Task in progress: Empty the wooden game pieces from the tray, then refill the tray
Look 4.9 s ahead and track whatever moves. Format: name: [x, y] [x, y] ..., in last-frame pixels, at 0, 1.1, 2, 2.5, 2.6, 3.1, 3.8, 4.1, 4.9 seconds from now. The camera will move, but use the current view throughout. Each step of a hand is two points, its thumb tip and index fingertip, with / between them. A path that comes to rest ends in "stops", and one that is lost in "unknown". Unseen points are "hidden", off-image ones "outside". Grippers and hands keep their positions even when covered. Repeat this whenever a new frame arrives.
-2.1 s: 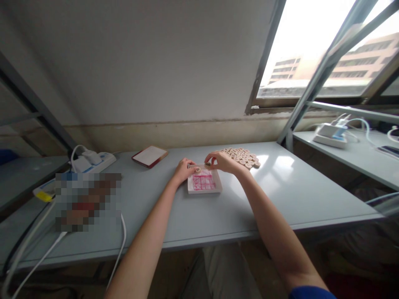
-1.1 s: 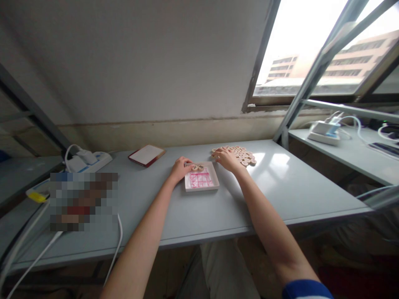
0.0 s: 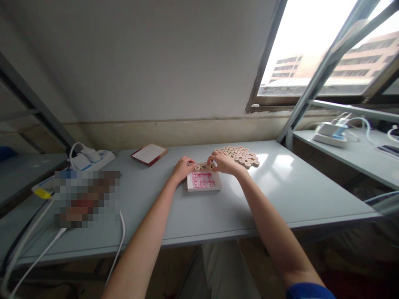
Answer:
round wooden chess piece: hidden [208, 159] [212, 167] [212, 167] [212, 167] [212, 167] [212, 167] [212, 167] hidden
round wooden chess piece: hidden hidden [231, 161] [199, 169] [198, 171] [195, 173] hidden hidden hidden
round wooden chess piece: hidden hidden hidden hidden hidden hidden [225, 158] [215, 158] [200, 171]
left hand: [195, 165]/[195, 165] [194, 163]/[194, 165] [199, 173]/[197, 163] [193, 164]/[196, 164] [193, 164]/[196, 164] [200, 169]/[196, 164] stops
right hand: [212, 169]/[209, 165] [207, 164]/[206, 160] [233, 160]/[232, 158] [202, 175]/[200, 169] [201, 177]/[198, 170] [215, 157]/[214, 154] [224, 161]/[223, 156] [217, 163]/[211, 155] [206, 177]/[200, 171]

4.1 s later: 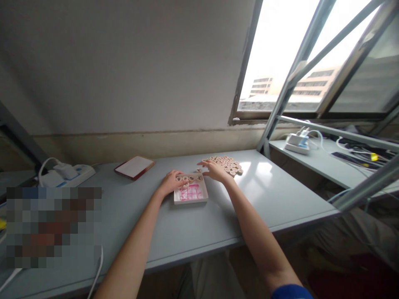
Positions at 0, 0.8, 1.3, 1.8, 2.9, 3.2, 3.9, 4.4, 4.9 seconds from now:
round wooden chess piece: [202, 169] [188, 182] [189, 181] [186, 184] hidden hidden hidden hidden hidden
right hand: [204, 173]/[199, 165] [193, 188]/[188, 183] [196, 188]/[189, 179] [197, 183]/[194, 183] [202, 179]/[198, 174] [202, 186]/[199, 181] stops

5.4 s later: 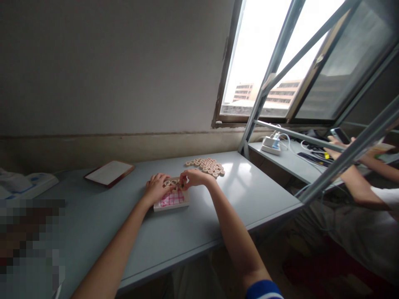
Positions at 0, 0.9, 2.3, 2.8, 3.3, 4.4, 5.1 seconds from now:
left hand: [174, 185]/[170, 178] [174, 186]/[171, 179] [155, 176]/[155, 177] [155, 177]/[156, 178] [158, 177]/[155, 174] [164, 186]/[159, 175] [164, 186]/[159, 175]
right hand: [185, 190]/[183, 184] [181, 179]/[180, 175] [160, 193]/[154, 191] [163, 193]/[156, 183] [166, 182]/[163, 178] [181, 174]/[174, 171] [179, 177]/[175, 170]

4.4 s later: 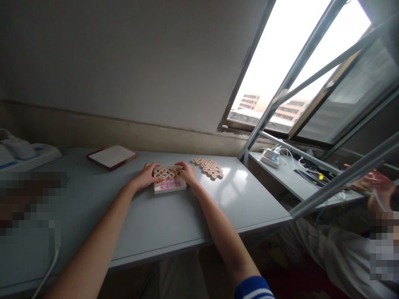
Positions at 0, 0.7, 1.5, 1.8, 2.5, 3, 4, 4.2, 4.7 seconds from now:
round wooden chess piece: hidden hidden hidden hidden hidden [191, 164] [172, 175] [163, 180] [165, 180]
right hand: [181, 170]/[175, 165] [179, 172]/[176, 165] [178, 171]/[176, 165] [175, 175]/[175, 165] [174, 175]/[174, 165] [191, 166]/[192, 160] [172, 181]/[168, 175] [166, 188]/[163, 181] [169, 184]/[170, 181]

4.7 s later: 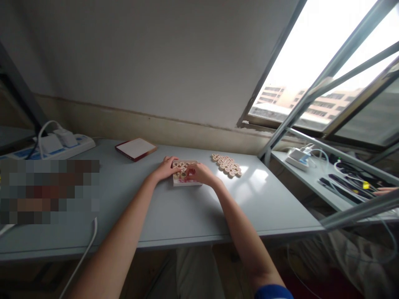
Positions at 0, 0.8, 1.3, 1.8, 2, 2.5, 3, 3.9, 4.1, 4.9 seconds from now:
round wooden chess piece: hidden [211, 164] [190, 171] [192, 171] [192, 172] [192, 172] [192, 172] [190, 172] [190, 172] hidden
round wooden chess piece: hidden hidden hidden hidden hidden hidden hidden [214, 157] [215, 158] [196, 172]
left hand: [181, 169]/[179, 161] [186, 173]/[180, 160] [185, 172]/[180, 160] [184, 171]/[180, 160] [184, 172]/[180, 160] [184, 171]/[180, 160] [184, 171]/[180, 160] [182, 169]/[180, 160] [181, 168]/[180, 160] [190, 168]/[191, 160]
right hand: [187, 178]/[188, 176] [212, 163]/[212, 162] [192, 177]/[189, 173] [194, 176]/[191, 173] [195, 177]/[192, 175] [195, 176]/[192, 176] [194, 177]/[192, 176] [218, 163]/[217, 156] [215, 162]/[213, 156] [197, 175]/[195, 172]

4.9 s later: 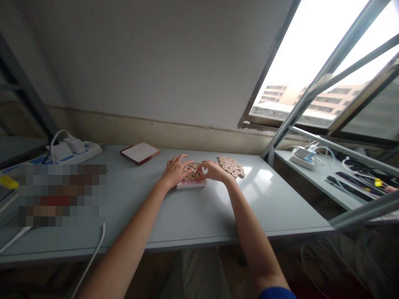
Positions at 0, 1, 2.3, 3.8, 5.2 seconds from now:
round wooden chess piece: hidden hidden [217, 168] [224, 169] [185, 180]
left hand: [192, 170]/[193, 162] [194, 180]/[196, 172] [177, 165]/[176, 165] stops
right hand: [199, 177]/[198, 174] [201, 177]/[200, 174] [217, 168]/[218, 167] [222, 168]/[227, 166] [190, 180]/[188, 177]

